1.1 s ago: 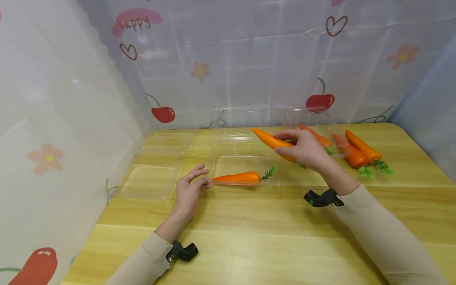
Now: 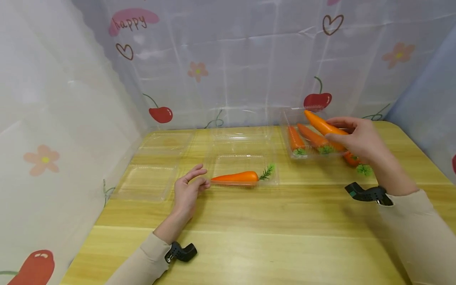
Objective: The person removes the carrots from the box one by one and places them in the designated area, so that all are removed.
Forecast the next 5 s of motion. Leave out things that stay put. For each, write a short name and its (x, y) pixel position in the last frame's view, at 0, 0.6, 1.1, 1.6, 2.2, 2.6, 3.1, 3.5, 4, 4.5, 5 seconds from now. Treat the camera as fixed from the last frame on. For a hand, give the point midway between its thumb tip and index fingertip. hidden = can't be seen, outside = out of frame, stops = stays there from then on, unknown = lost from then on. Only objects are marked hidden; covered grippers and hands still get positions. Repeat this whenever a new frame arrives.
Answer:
orange toy carrot: (328, 130) (364, 128) (380, 134) (380, 143) (377, 144) (371, 144) (374, 144) stops
right hand: (327, 128) (363, 124) (383, 128) (382, 140) (384, 142) (381, 141) (386, 137) (381, 129) (357, 120) (320, 126) (286, 145)

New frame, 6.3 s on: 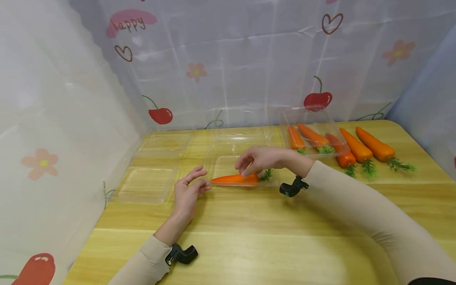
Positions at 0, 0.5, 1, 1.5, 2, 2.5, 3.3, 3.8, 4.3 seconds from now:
long deep-orange toy carrot: (237, 180) (237, 180) (239, 178) (239, 171) (246, 161) (263, 161) (315, 148) (351, 136) (385, 130)
right hand: (241, 173) (240, 178) (241, 178) (241, 171) (249, 160) (266, 162) (320, 147) (357, 131) (386, 127)

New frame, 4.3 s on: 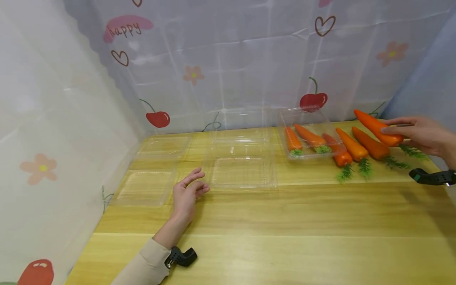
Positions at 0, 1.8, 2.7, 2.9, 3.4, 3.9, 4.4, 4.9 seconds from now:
long deep-orange toy carrot: (379, 129) (387, 142) stops
clear plastic clamshell box: (240, 156) (240, 156) (240, 156) (240, 157) (240, 158) (233, 161) (225, 162) (215, 165)
left hand: (205, 179) (205, 179) (205, 179) (205, 179) (204, 182) (198, 186) (186, 187) (171, 191)
right hand: (381, 126) (392, 132) (354, 130) (336, 137) (284, 166) (265, 170) (257, 173) (244, 178)

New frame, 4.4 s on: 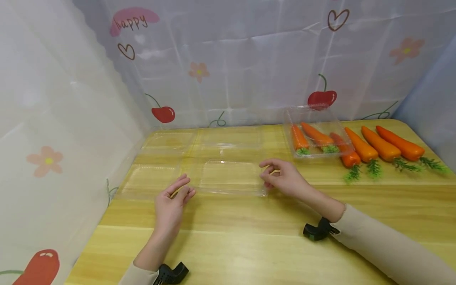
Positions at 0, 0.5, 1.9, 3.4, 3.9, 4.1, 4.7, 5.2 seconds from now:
clear plastic clamshell box: (230, 160) (219, 162) stops
clear plastic clamshell box: (316, 131) (316, 131) (316, 131) (316, 131) (316, 135) (312, 138) (308, 148) (308, 153)
slender orange toy carrot: (299, 138) (299, 138) (299, 138) (299, 138) (297, 141) (294, 143) (293, 154) (294, 162)
short orange toy carrot: (318, 135) (318, 135) (318, 135) (318, 135) (316, 138) (313, 139) (309, 146) (306, 151)
left hand: (190, 184) (175, 187) (204, 185) (255, 178) (259, 178) (260, 179) (277, 180) (287, 173)
right hand: (262, 171) (249, 176) (257, 169) (308, 158) (308, 159) (308, 163) (315, 174) (327, 182)

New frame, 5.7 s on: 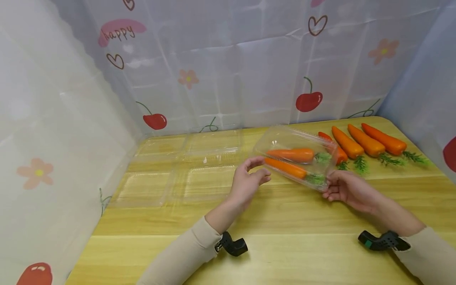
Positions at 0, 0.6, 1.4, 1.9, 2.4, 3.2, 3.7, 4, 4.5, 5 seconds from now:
clear plastic clamshell box: (296, 157) (299, 161) (304, 164) (302, 165) (302, 165) (303, 167) (302, 167) stops
slender orange toy carrot: (287, 168) (291, 175) (297, 182) stops
short orange toy carrot: (294, 154) (294, 159) (293, 164) (292, 164) stops
left hand: (269, 164) (261, 162) (263, 174) (264, 178) (267, 181) stops
right hand: (330, 180) (342, 178) (346, 175) (348, 175) (348, 174) (356, 192) (355, 189) (353, 186) (349, 183) (348, 182)

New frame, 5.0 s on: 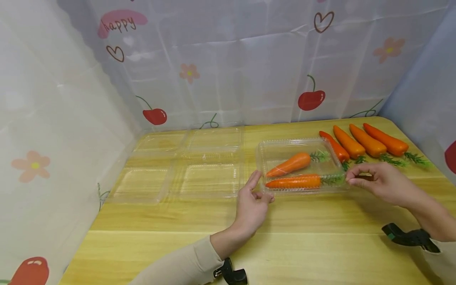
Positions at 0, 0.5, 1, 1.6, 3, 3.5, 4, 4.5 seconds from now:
clear plastic clamshell box: (301, 165) (303, 162) (303, 159) (301, 150) (294, 145) (297, 154) stops
right hand: (350, 182) (357, 170) (359, 146) (353, 114) (320, 108) (318, 118) (318, 123) (302, 132)

